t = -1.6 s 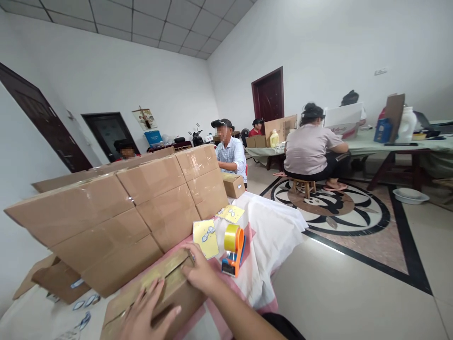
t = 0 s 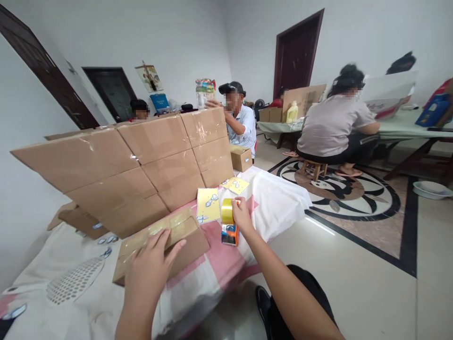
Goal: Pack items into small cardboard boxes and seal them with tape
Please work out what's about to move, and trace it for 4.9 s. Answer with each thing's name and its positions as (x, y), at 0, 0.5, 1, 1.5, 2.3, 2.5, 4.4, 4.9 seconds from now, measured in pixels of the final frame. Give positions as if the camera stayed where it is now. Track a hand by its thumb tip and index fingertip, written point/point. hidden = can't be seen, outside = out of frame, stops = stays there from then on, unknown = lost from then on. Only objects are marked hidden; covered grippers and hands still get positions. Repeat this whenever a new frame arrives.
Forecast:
small brown cardboard box: (163, 246) (162, 251) (151, 266) stops
orange tape dispenser with yellow roll: (229, 222) (227, 220) (212, 258) (206, 257) (211, 259) (218, 250) (212, 256) (228, 241)
left hand: (178, 243)/(168, 232) (177, 247)/(170, 234) (203, 250)/(180, 213) (201, 256)/(178, 212) (198, 262)/(189, 234) (218, 265)/(220, 270) (223, 297)/(222, 298) (235, 298)/(231, 306)
right hand: (232, 200)/(234, 201) (224, 206)/(226, 192) (198, 228)/(183, 209) (183, 257)/(186, 204) (195, 243)/(206, 195) (215, 230)/(228, 186) (203, 226)/(211, 218) (221, 221)/(226, 202)

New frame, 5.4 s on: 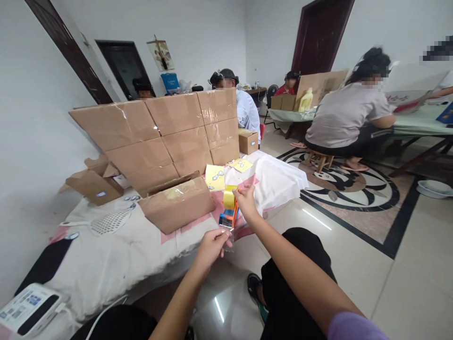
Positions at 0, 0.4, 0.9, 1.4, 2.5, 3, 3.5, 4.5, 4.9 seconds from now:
orange tape dispenser with yellow roll: (229, 208) (229, 207) (225, 203) (226, 208) (227, 211) (227, 210) (230, 206) (234, 191) (216, 194)
strip of clear tape: hidden hidden hidden hidden hidden hidden (221, 245) (197, 231) (175, 225)
left hand: (232, 231)/(232, 238) (231, 232)/(232, 237) (227, 233)/(229, 241) (227, 234)/(229, 243) (231, 238)/(230, 245) (231, 237)/(229, 246) (225, 234)/(228, 249) (194, 225)/(197, 218) (173, 227)/(164, 207)
right hand: (232, 189)/(240, 184) (227, 191)/(226, 193) (223, 184)/(221, 184) (225, 184)/(223, 189) (226, 185)/(222, 190) (226, 183)/(221, 189) (228, 180)/(227, 186) (233, 178)/(237, 178) (190, 201)/(192, 205)

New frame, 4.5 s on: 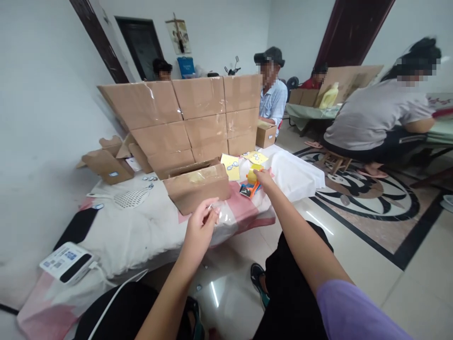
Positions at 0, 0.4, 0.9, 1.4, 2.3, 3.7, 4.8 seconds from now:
strip of clear tape: (222, 213) (207, 204) (192, 188) (171, 158) (178, 172) (191, 173) (191, 173)
left hand: (218, 208)/(219, 202) (199, 207)/(190, 188) (178, 195)/(171, 180) (173, 178)/(173, 173) (170, 177)/(172, 175) (190, 188)/(188, 179) (184, 185)/(183, 181)
right hand: (252, 169)/(256, 170) (216, 185)/(216, 189) (196, 187)/(201, 194) (169, 152)/(181, 159) (172, 171)/(179, 174) (268, 153)/(268, 151) (238, 163)/(236, 163)

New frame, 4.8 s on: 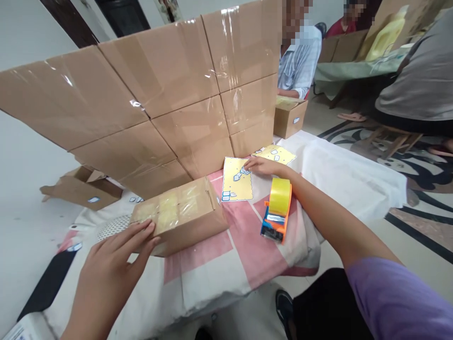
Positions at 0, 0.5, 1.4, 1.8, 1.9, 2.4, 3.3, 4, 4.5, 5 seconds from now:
small brown cardboard box: (180, 217) (173, 227) stops
clump of blue-and-white stickers: (241, 173) (236, 184) outside outside outside outside outside (222, 211) (238, 180) (241, 181)
small blue-bordered label: hidden hidden hidden hidden hidden hidden hidden (172, 309) (252, 314) (275, 310)
left hand: (154, 241)/(155, 228) (151, 246)/(151, 245) outside outside outside outside outside outside/(161, 339) (240, 318)/(248, 322) (259, 315)/(271, 309)
right hand: (249, 171)/(245, 172) (232, 183)/(239, 171) outside outside outside outside outside (228, 197)/(227, 214) (232, 181)/(237, 184) unknown

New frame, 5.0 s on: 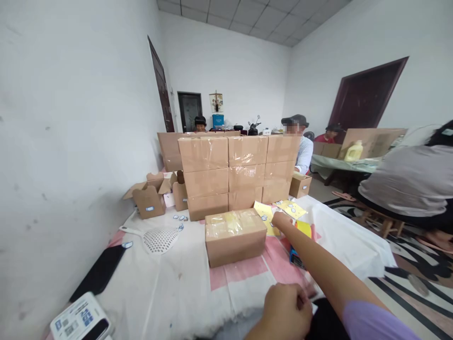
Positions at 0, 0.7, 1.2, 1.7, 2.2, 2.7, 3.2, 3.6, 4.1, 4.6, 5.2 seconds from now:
small brown cardboard box: (235, 236) (235, 236) (235, 236) (235, 236) (237, 231) (225, 237) (226, 236) (225, 235) (226, 240) (325, 194) (321, 199)
small blue-bordered label: (313, 308) (270, 262) (271, 244) (271, 250) (275, 223) (256, 239) (250, 246) (249, 241) hidden hidden hidden
left hand: (303, 306)/(309, 308) (269, 260)/(271, 265) (265, 248)/(271, 247) (264, 256)/(274, 248) (245, 242)/(242, 223) (223, 241)/(222, 233) (224, 240)/(223, 233) (224, 239)/(223, 231) (223, 240)/(223, 233) (253, 253)/(251, 238) (267, 275)/(268, 258)

